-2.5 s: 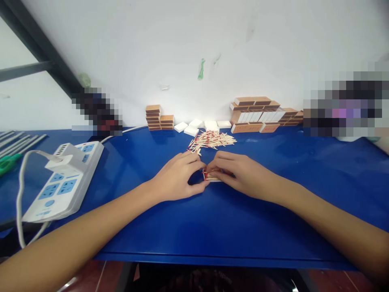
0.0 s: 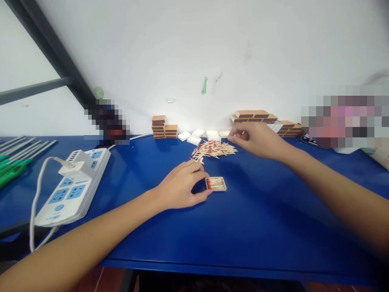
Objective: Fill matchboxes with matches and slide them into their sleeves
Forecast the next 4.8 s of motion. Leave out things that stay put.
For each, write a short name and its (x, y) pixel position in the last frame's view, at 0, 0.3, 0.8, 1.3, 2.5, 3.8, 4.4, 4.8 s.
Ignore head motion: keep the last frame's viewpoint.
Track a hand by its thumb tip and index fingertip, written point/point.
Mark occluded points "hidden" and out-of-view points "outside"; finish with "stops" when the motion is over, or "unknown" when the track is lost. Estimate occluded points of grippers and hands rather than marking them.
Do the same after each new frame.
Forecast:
white matchbox tray with matches: (216, 184) (215, 184) (215, 183) (216, 183) (212, 165) hidden hidden hidden
brown matchbox sleeve: (287, 123) (287, 123) (287, 123) (288, 119) (227, 160) (174, 123) stops
left hand: (212, 192)/(211, 181) (211, 192)/(210, 179) (213, 192)/(211, 181) (212, 191)/(210, 180) (209, 173)/(206, 162) (174, 128)/(172, 120) (177, 130)/(180, 131) (177, 128)/(178, 130)
right hand: (230, 137)/(232, 141) (264, 102)/(266, 104) (286, 120)/(299, 127) (281, 116)/(294, 126) (230, 152)/(233, 160) (222, 164)/(213, 159) (219, 167)/(212, 166) (249, 138)/(246, 142)

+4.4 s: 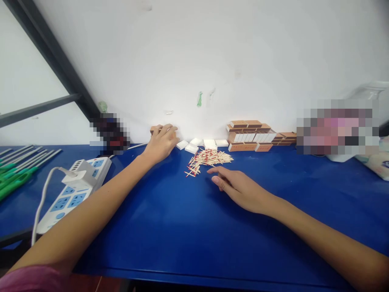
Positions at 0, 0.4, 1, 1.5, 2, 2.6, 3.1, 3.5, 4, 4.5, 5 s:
white matchbox tray: (182, 144) (182, 144) (182, 144) (182, 144) (188, 145) (195, 146) (184, 176) (201, 197) (200, 197) (201, 197) (200, 192)
left hand: (175, 141)/(178, 142) (175, 138)/(176, 140) (184, 159)/(183, 157) (187, 166)/(187, 166) (199, 145)/(192, 145) (193, 150)/(191, 152) (182, 180)/(179, 182) (198, 204)/(200, 196) (198, 206)/(199, 191) (198, 205)/(199, 191) (199, 199)/(196, 189)
right hand: (213, 177)/(208, 176) (241, 149)/(240, 152) (283, 137)/(285, 138) (268, 141)/(269, 144) (248, 151)/(254, 157) (231, 162)/(233, 166) (199, 170)/(196, 171) (210, 177)/(211, 178) (215, 178)/(217, 178) (216, 176)/(222, 180) (209, 185)/(214, 188)

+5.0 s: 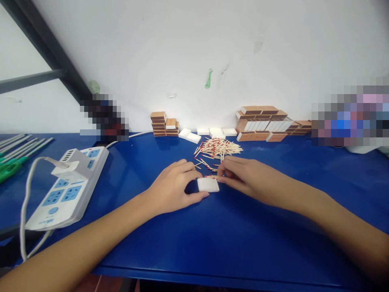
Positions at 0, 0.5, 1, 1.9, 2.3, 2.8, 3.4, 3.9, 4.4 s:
small bunch of red-tipped matches: (213, 177) (210, 184) (208, 186) (207, 187) (207, 188) (206, 181) (205, 178) (205, 184) hidden
left hand: (207, 193)/(203, 182) (206, 194)/(204, 182) (207, 195)/(204, 184) (212, 198)/(204, 190) (211, 197)/(203, 189) (208, 192)/(200, 184) (205, 185)/(200, 176) (207, 193)/(200, 183) (210, 198)/(204, 188)
right hand: (219, 178)/(223, 181) (219, 183)/(224, 185) (216, 184)/(219, 187) (207, 190)/(210, 195) (206, 186)/(212, 190) (212, 179)/(203, 180) (212, 175)/(212, 177) (207, 184)/(206, 186) (207, 190)/(207, 191)

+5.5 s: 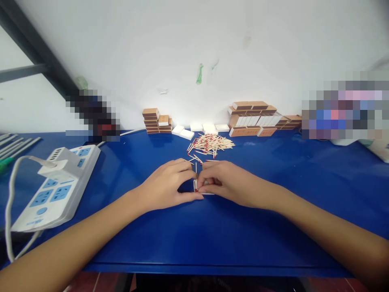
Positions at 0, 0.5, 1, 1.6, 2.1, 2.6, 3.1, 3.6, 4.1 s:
white matchbox tray: (202, 187) (204, 192) (203, 189) (203, 185) (202, 182) (202, 185) (201, 185) (201, 179) (198, 174)
small bunch of red-tipped matches: hidden (204, 197) (203, 193) (203, 189) (202, 187) (202, 189) (201, 189) (201, 183) hidden
red-tipped wooden match: hidden (217, 166) (215, 165) (209, 164) hidden hidden hidden hidden hidden
red-tipped wooden match: hidden hidden hidden hidden hidden hidden (210, 162) (213, 168) (198, 175)
left hand: (204, 198)/(198, 185) (203, 203)/(198, 188) (203, 202)/(196, 185) (203, 196)/(197, 182) (201, 193)/(195, 179) (201, 195)/(196, 180) (201, 195)/(196, 181) (200, 188)/(195, 176) (198, 183)/(192, 174)
right hand: (202, 188)/(202, 192) (216, 161)/(213, 162) (222, 165)/(227, 168) (211, 164)/(215, 167) (211, 168)/(215, 172) (211, 168)/(213, 166) (214, 161)/(217, 165) (209, 163)/(204, 164) (196, 174)/(199, 177)

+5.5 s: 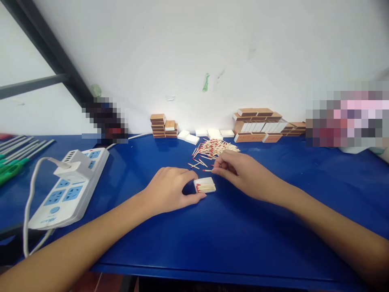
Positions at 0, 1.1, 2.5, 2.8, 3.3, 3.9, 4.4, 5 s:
white matchbox tray: (205, 186) (207, 190) (205, 188) (205, 187) (206, 189) (206, 190) (210, 201) (211, 200)
pinch of red-tipped matches: hidden (221, 156) (203, 186) (204, 187) (205, 189) (205, 190) hidden hidden
left hand: (204, 195)/(195, 184) (204, 199)/(199, 187) (204, 196)/(197, 186) (204, 196)/(196, 188) (206, 198)/(197, 190) (206, 199)/(197, 191) (208, 211)/(200, 199) (208, 211)/(201, 198)
right hand: (212, 171)/(217, 175) (225, 156)/(217, 157) (210, 182)/(209, 185) (209, 187)/(211, 189) (206, 190)/(212, 190) (209, 191)/(211, 193) (201, 169)/(200, 165) (206, 168)/(208, 171)

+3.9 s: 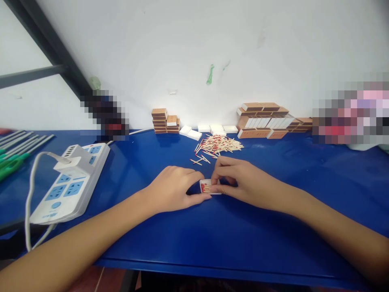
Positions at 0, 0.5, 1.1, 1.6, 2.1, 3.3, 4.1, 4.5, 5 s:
white matchbox tray: (210, 187) (214, 197) (215, 197) (212, 191) (210, 184) (208, 182) (208, 182) (210, 185) (209, 186)
red-tipped wooden match: hidden hidden hidden (205, 158) (212, 166) (208, 178) hidden hidden hidden
left hand: (210, 196)/(201, 187) (212, 208)/(203, 195) (212, 207)/(204, 195) (210, 202)/(202, 191) (208, 194)/(200, 184) (206, 191)/(198, 181) (207, 191)/(199, 182) (209, 194)/(201, 184) (208, 196)/(199, 186)
right hand: (213, 187)/(215, 189) (205, 165)/(203, 161) (210, 164)/(212, 167) (208, 164)/(211, 168) (212, 168)/(219, 171) (212, 175)/(216, 180) (219, 169)/(225, 174) (214, 174)/(218, 179) (216, 169)/(221, 174)

